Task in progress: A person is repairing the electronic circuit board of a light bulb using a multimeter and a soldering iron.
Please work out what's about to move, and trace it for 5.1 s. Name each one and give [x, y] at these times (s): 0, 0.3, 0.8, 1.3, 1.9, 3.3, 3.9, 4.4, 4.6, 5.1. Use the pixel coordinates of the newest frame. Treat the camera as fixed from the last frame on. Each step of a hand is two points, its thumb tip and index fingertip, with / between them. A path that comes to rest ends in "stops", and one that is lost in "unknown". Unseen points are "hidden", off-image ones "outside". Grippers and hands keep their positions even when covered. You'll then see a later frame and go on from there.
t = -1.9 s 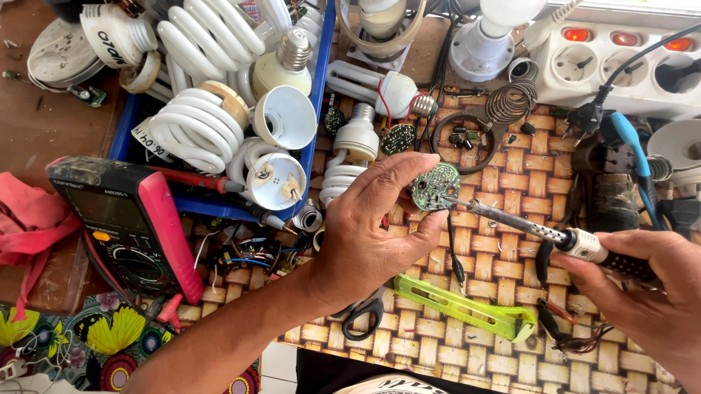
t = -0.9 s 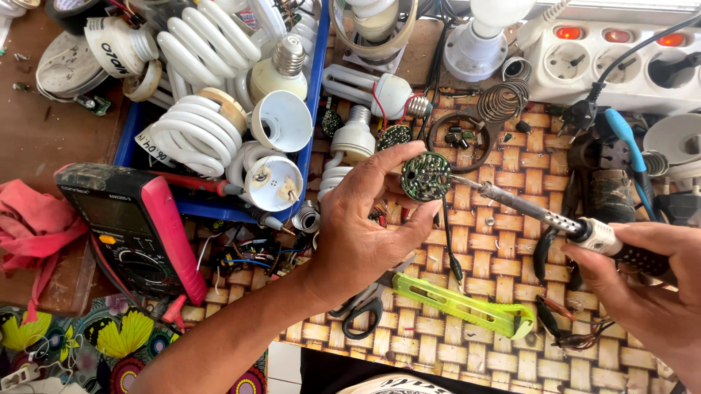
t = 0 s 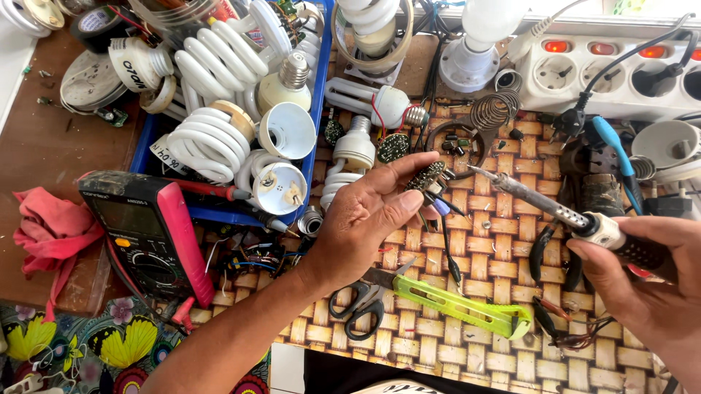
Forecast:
round green circuit board: [429, 178] [433, 184] [422, 181] [428, 184] [435, 192] [419, 192] [419, 192] [418, 193] [420, 194] [415, 189]
soldering iron: [583, 223] [585, 220] [575, 210] [567, 210] [566, 210] [566, 209] [564, 209] [573, 207] [585, 207] [575, 219]
left hand: [417, 200]/[433, 158] [411, 191]/[440, 163] [396, 179]/[429, 168] [402, 181]/[436, 175] [437, 221]/[434, 159] [435, 211]/[417, 167] [435, 214]/[418, 169] [437, 213]/[420, 172] [434, 211]/[418, 171] [424, 201]/[412, 168]
right hand: [581, 260]/[622, 221] [581, 251]/[623, 216] [578, 243]/[612, 203] [573, 242]/[601, 204] [570, 239]/[598, 206] [568, 242]/[595, 205] [570, 240]/[594, 205] [574, 236]/[601, 203] [581, 236]/[611, 204] [575, 249]/[602, 212]

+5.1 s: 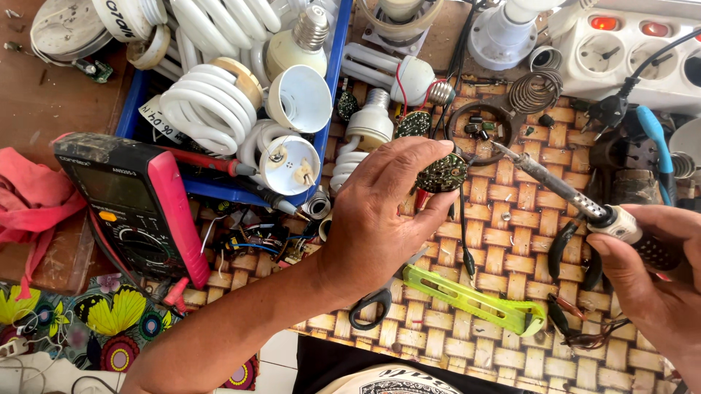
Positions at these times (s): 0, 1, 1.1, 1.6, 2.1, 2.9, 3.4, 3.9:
soldering iron: [600, 214] [586, 219] [586, 219] [583, 220] [582, 223] [578, 222] [578, 221] [600, 221]
left hand: [449, 187]/[444, 149] [445, 188]/[443, 144] [443, 188]/[445, 146] [441, 189]/[449, 143] [438, 188]/[449, 143] [432, 189]/[449, 140] [429, 187]/[451, 139] [448, 193]/[454, 149]
right hand: [597, 246]/[630, 209] [591, 251]/[621, 212] [588, 254]/[618, 214] [583, 251]/[613, 216] [582, 254]/[616, 219] [582, 258]/[613, 219] [580, 261]/[612, 216] [595, 260]/[636, 216]

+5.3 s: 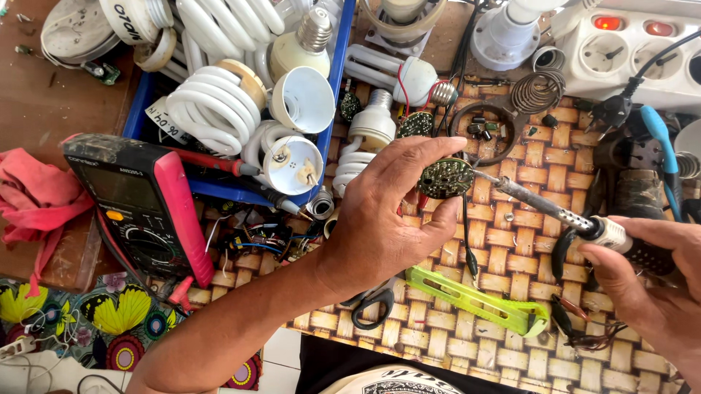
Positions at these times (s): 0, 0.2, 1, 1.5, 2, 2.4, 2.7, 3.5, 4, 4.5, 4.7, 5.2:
soldering iron: [588, 227] [585, 226] [584, 227] [590, 226] [585, 224] [583, 224] [583, 224] [593, 225] [579, 230] [573, 230] stops
left hand: [448, 199]/[457, 146] [448, 198]/[459, 150] [448, 199]/[463, 155] [450, 197]/[459, 151] [449, 200]/[460, 155] [450, 200]/[460, 155] [451, 203]/[459, 157] [462, 202]/[452, 147] [471, 214]/[454, 150] [467, 209]/[453, 158] stops
right hand: [589, 258]/[621, 218] [589, 259]/[622, 220] [585, 254]/[616, 221] [587, 255]/[624, 221] [584, 252]/[618, 220] [581, 255]/[616, 223] [582, 256]/[617, 220] [593, 254]/[620, 220] [580, 261]/[615, 221] [573, 261]/[603, 222] [574, 260]/[603, 223] [572, 270]/[609, 224]

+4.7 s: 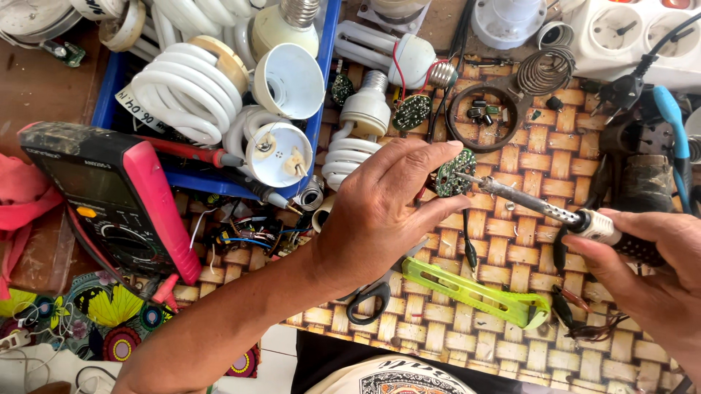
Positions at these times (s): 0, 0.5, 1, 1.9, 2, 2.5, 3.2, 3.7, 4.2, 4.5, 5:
soldering iron: [575, 220] [576, 221] [594, 220] [593, 219] [590, 221] [580, 224] [577, 226] [574, 226] [571, 224] stops
right hand: [578, 249]/[610, 211] [575, 260]/[615, 212] [589, 257]/[635, 211] [590, 251]/[626, 212] [587, 252]/[627, 211] [584, 263]/[616, 212] [579, 256]/[617, 213] [574, 266]/[611, 218] [572, 264]/[604, 213] stops

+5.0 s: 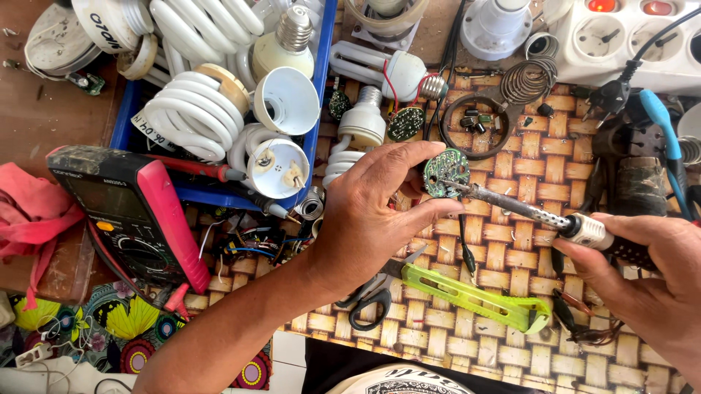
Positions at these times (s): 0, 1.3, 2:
soldering iron: [567, 224] [611, 207] [625, 199]
left hand: [460, 210]/[440, 152] [465, 209]/[451, 155] [463, 216]/[455, 145]
right hand: [572, 268]/[601, 215] [607, 240]/[639, 204] [613, 228]/[652, 195]

